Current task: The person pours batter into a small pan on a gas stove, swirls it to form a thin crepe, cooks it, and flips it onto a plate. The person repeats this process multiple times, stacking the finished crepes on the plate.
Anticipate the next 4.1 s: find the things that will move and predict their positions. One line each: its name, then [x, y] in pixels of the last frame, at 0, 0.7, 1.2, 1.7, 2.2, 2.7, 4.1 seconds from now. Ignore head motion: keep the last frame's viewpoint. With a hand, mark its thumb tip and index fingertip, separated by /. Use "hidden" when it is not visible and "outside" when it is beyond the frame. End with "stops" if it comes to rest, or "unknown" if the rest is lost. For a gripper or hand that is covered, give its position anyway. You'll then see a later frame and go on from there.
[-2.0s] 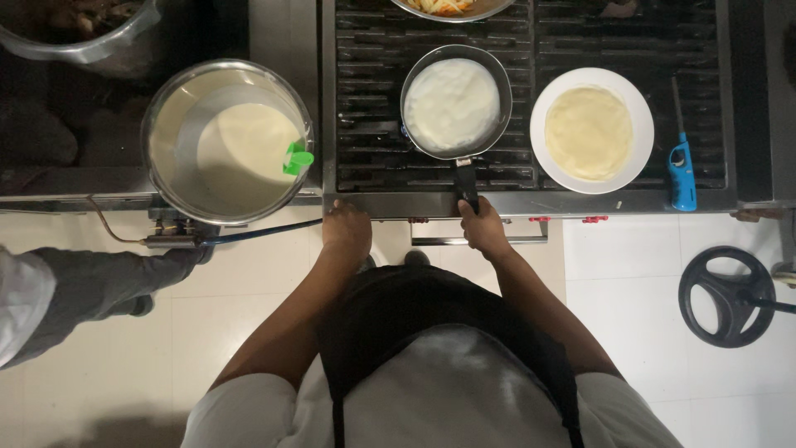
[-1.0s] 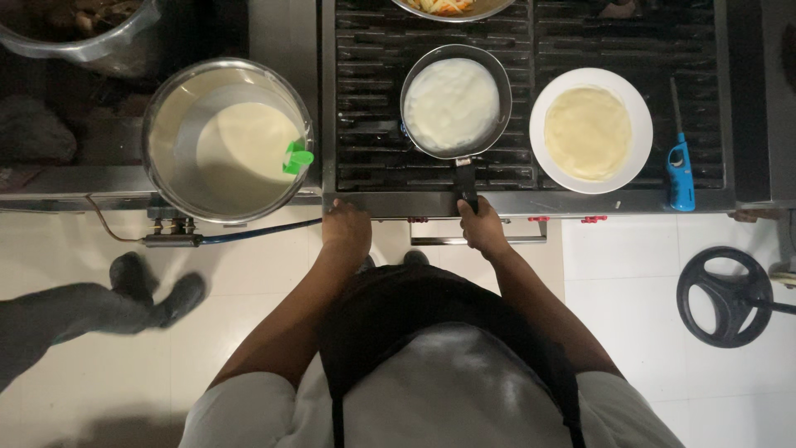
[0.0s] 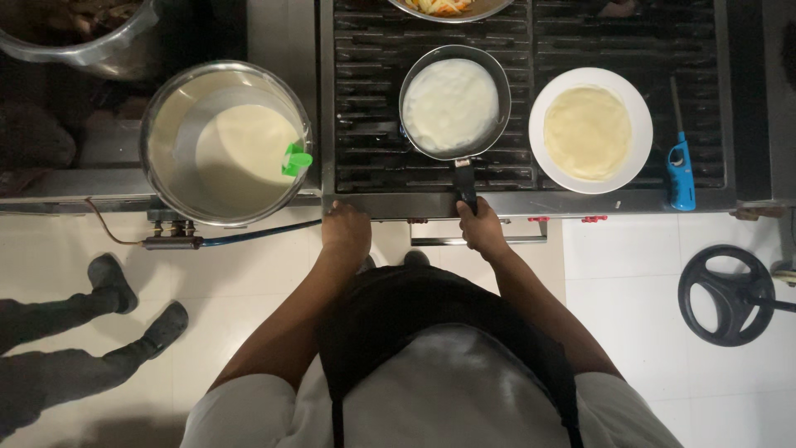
small black frying pan: [455, 103] [455, 103] [455, 104] [455, 104] [454, 106] [450, 118] [431, 125]
right hand: [458, 203]/[461, 207] [458, 202]/[460, 206] [457, 202]/[459, 207] [457, 202]/[460, 207] [461, 202]/[466, 209] [472, 210]/[473, 219] [461, 208]/[464, 220]

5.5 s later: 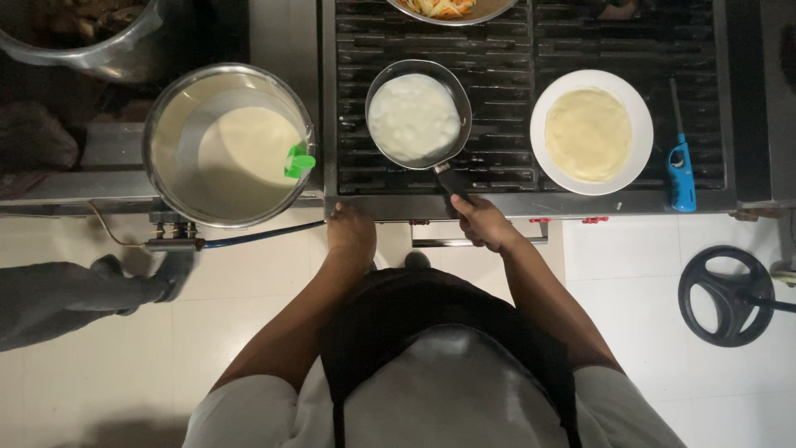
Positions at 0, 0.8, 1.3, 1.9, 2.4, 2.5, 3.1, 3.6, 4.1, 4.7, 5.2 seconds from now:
small black frying pan: [419, 116] [413, 127] [414, 127] [414, 128] [414, 128] [414, 129] stops
right hand: [454, 196]/[457, 214] [454, 205]/[460, 227] [455, 205]/[461, 226] [455, 206]/[460, 227] [455, 206]/[459, 227] [455, 206]/[459, 228] stops

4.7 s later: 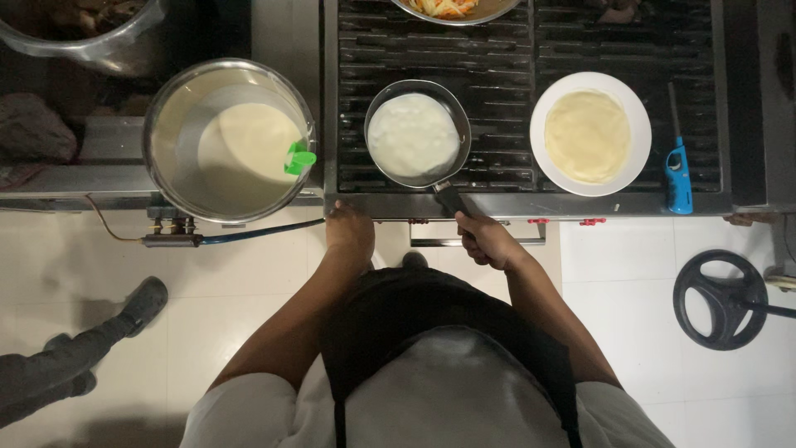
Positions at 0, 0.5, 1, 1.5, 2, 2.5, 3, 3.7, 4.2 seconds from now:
small black frying pan: [418, 133] [417, 134] [416, 134] [416, 132] [419, 122] stops
right hand: [460, 212]/[464, 231] [459, 212]/[463, 231] [458, 212]/[462, 231] [460, 210]/[463, 229] [458, 201]/[463, 220] stops

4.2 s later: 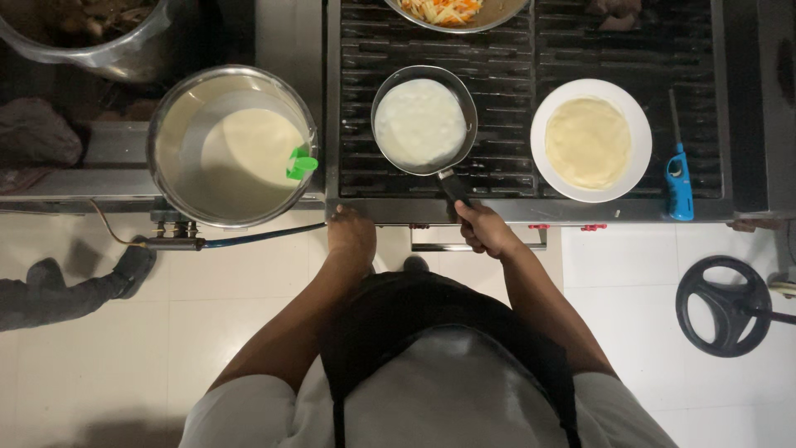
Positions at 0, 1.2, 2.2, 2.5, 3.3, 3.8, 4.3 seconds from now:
small black frying pan: [424, 121] [426, 120] [687, 100] [604, 123] stops
right hand: [459, 200]/[465, 219] [461, 200]/[462, 221] [629, 207]/[650, 195] [589, 219]/[619, 203] [592, 218]/[620, 199] [590, 218]/[618, 200] [586, 221]/[612, 203]

